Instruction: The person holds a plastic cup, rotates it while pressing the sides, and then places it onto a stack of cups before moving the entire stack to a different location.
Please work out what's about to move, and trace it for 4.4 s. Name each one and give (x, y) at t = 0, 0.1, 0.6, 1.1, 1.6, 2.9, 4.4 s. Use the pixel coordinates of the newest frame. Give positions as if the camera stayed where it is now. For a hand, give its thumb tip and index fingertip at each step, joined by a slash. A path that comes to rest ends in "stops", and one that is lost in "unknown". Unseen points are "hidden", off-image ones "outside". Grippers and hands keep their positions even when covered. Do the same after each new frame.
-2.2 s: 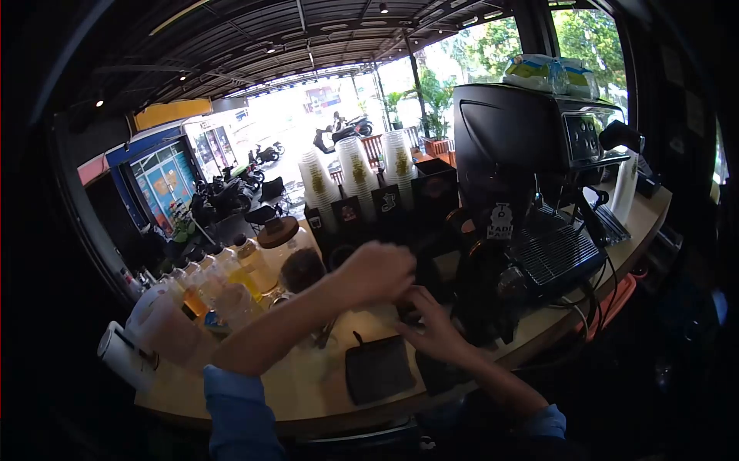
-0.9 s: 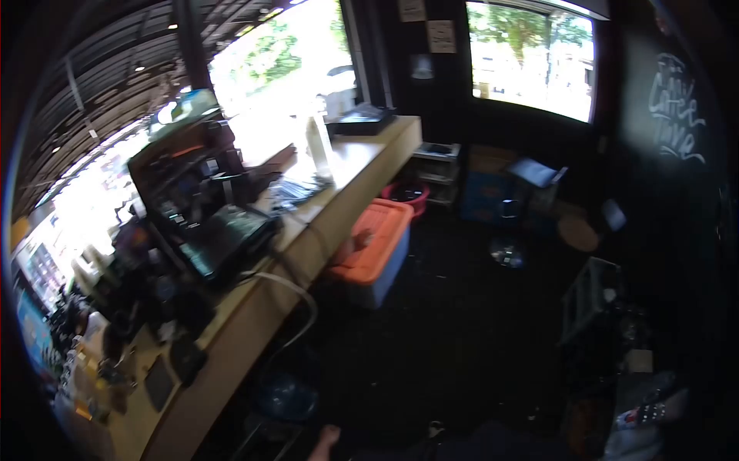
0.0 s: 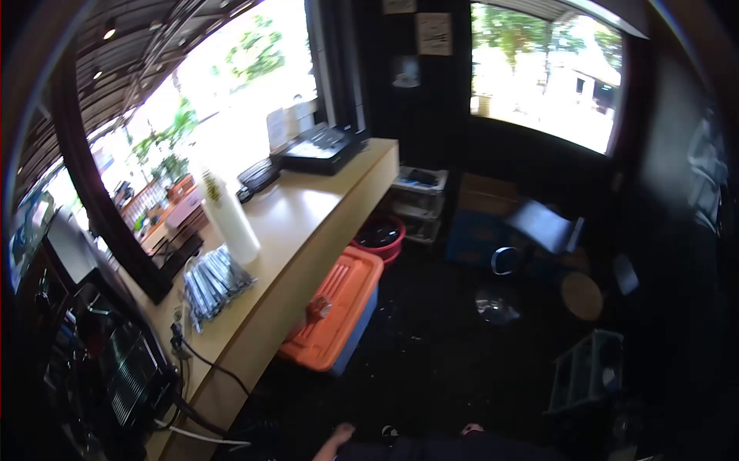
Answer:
tall stack of clear plastic cups: (229, 217) (229, 217) (229, 217) (220, 210) (243, 207) (220, 239) hidden
left hand: (356, 426)/(354, 424) (355, 408)/(352, 406) (314, 286)/(307, 281) (247, 216)/(213, 221) (246, 231)/(246, 234) (254, 265)/(244, 270) unknown
right hand: (465, 428)/(464, 429) (456, 412)/(456, 413) (334, 244)/(335, 243) (266, 247)/(253, 221) (271, 237)/(262, 214) (282, 260)/(252, 232) unknown

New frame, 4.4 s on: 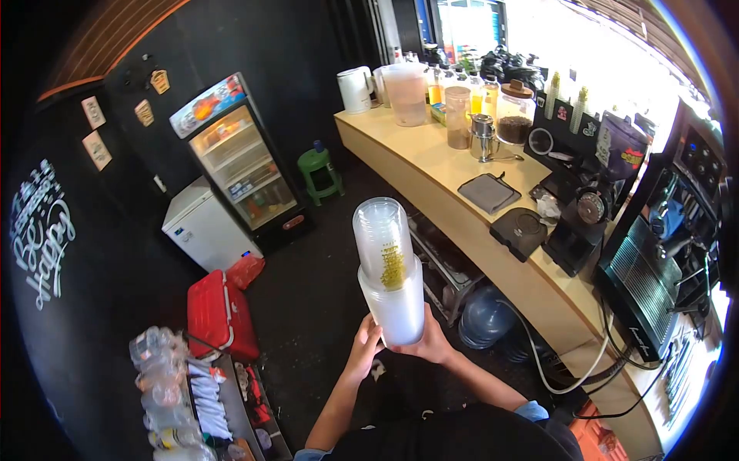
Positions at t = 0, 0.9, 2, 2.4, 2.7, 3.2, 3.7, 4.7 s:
tall stack of clear plastic cups: (390, 277) (392, 114) (442, 109) (438, 107) (436, 123) (424, 103) stops
short stack of clear plastic cups: hidden hidden hidden hidden (421, 60) (425, 74) (443, 91) (440, 146)
left hand: (379, 324)/(378, 310) (405, 141)/(398, 128) (424, 105)/(423, 85) (417, 101)/(419, 84) (419, 103)/(418, 84) (403, 90)/(395, 72) (431, 93)/(435, 78) (431, 149)/(438, 140)
right hand: (394, 349)/(408, 299) (391, 143)/(407, 122) (409, 95)/(436, 81) (406, 90)/(429, 78) (406, 75)/(430, 62) (415, 92)/(433, 76) (454, 101)/(471, 93) (454, 146)/(454, 151)

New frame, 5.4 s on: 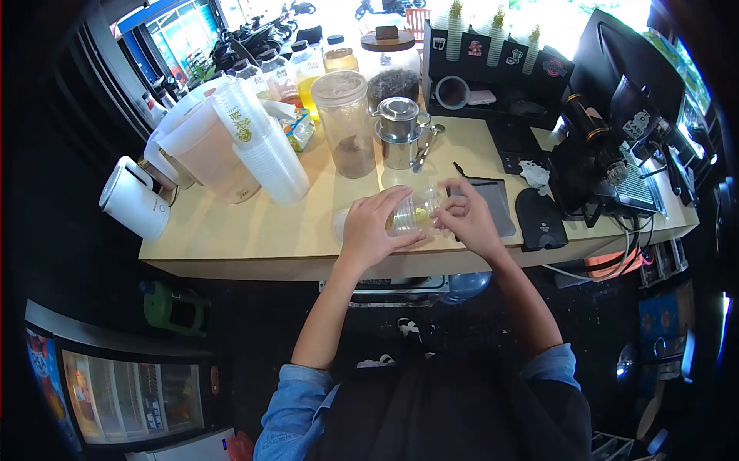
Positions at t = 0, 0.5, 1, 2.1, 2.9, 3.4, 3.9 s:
short stack of clear plastic cups: (395, 218) (396, 216) (404, 211) (401, 211) (400, 211) (401, 211) (408, 207)
left hand: (421, 236)/(410, 190) (420, 235)/(411, 189) (416, 229)/(410, 194) (416, 227)/(409, 188) (413, 227)/(405, 193) (417, 236)/(404, 189) (403, 224)/(398, 194)
right hand: (437, 209)/(435, 206) (423, 220)/(424, 209) (440, 212)/(442, 201) (428, 214)/(427, 198) (426, 217)/(418, 198) (413, 219)/(415, 197) (443, 205)/(437, 190)

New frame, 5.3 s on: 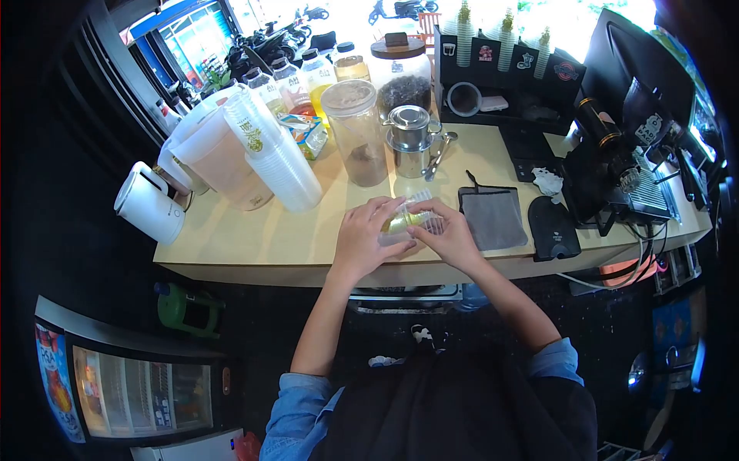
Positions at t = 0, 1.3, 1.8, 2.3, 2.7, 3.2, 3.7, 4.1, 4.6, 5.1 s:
short stack of clear plastic cups: (401, 222) (400, 226) (402, 225) (389, 231) (417, 193) outside (546, 8) (540, 22) stops
left hand: (410, 245)/(402, 199) (393, 249)/(365, 200) (395, 250)/(368, 205) (363, 243)/(335, 214) (423, 219)/(370, 173) (565, 1)/outside (560, 2)/outside (553, 14)/outside (553, 19)/outside (414, 79)/(403, 63)
right hand: (410, 229)/(412, 210) (422, 227)/(415, 209) (420, 228)/(417, 198) (408, 250)/(435, 201) (439, 226)/(468, 177) (558, 39)/(567, 44) (536, 52)/(547, 46) (539, 53)/(548, 45) (544, 55)/(550, 50) (425, 58)/(426, 66)

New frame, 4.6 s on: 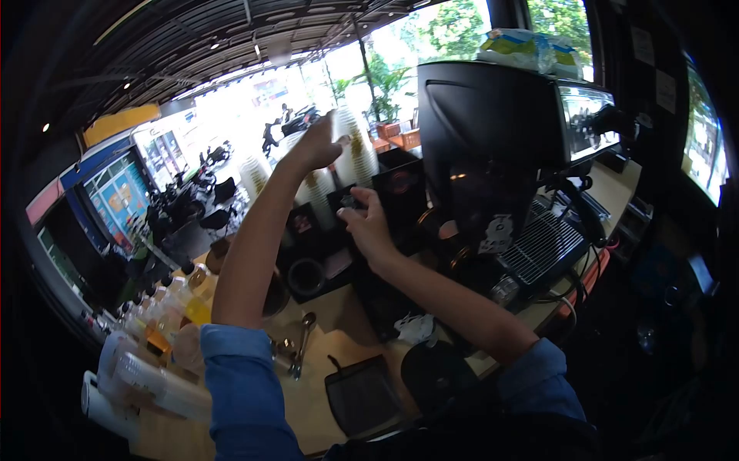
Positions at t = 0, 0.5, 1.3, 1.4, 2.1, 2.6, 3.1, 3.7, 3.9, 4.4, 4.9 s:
tall stack of clear plastic cups: (165, 390) (165, 390) (167, 391) (168, 394) (160, 403) (163, 405) (179, 418) (167, 405) stops
short stack of clear plastic cups: hidden hidden hidden hidden hidden hidden (114, 372) (203, 442) (242, 437) (241, 434) (248, 431)
left hand: (347, 139)/(331, 113) (187, 373)/(178, 356) (190, 406)/(160, 383) (190, 410)/(162, 387) (183, 420)/(159, 398) (183, 420)/(157, 396) (180, 418)/(160, 399) (211, 457)/(169, 436) (253, 459)/(226, 421) (265, 447)/(242, 415) (265, 449)/(246, 415)
right hand: (338, 212)/(350, 191) (187, 349)/(192, 353) (173, 416)/(160, 367) (171, 419)/(160, 371) (163, 425)/(148, 379) (164, 423)/(150, 377) (136, 411)/(126, 364) (222, 442)/(222, 418) (250, 420)/(264, 420) (259, 442)/(251, 429) (277, 433)/(266, 427)

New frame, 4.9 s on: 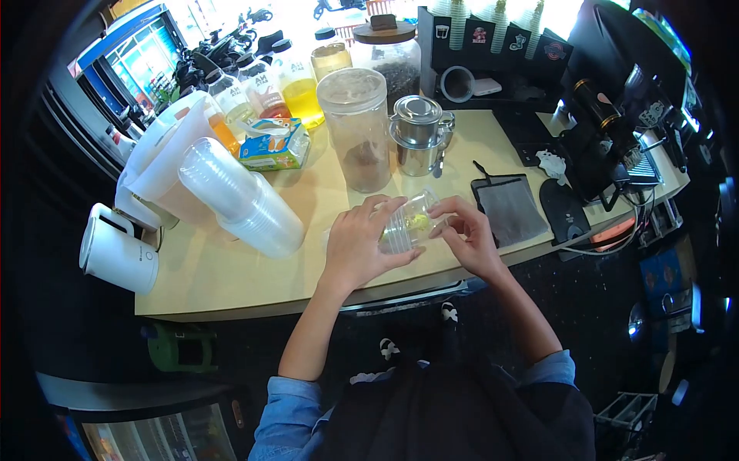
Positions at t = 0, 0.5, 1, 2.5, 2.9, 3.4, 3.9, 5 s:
short stack of clear plastic cups: (395, 227) (389, 228) (402, 226) (389, 230) (390, 231) (380, 234) (385, 226) (397, 234)
left hand: (417, 254)/(402, 200) (416, 253)/(398, 197) (401, 247)/(393, 210) (395, 255)/(380, 210) (391, 251)/(379, 214) (402, 260)/(378, 203) (382, 259)/(361, 210) (391, 259)/(377, 227)
right hand: (441, 228)/(433, 217) (407, 238)/(408, 220) (450, 226)/(442, 197) (426, 232)/(423, 210) (432, 231)/(421, 205) (391, 246)/(385, 222) (428, 232)/(423, 214) (424, 222)/(415, 197)

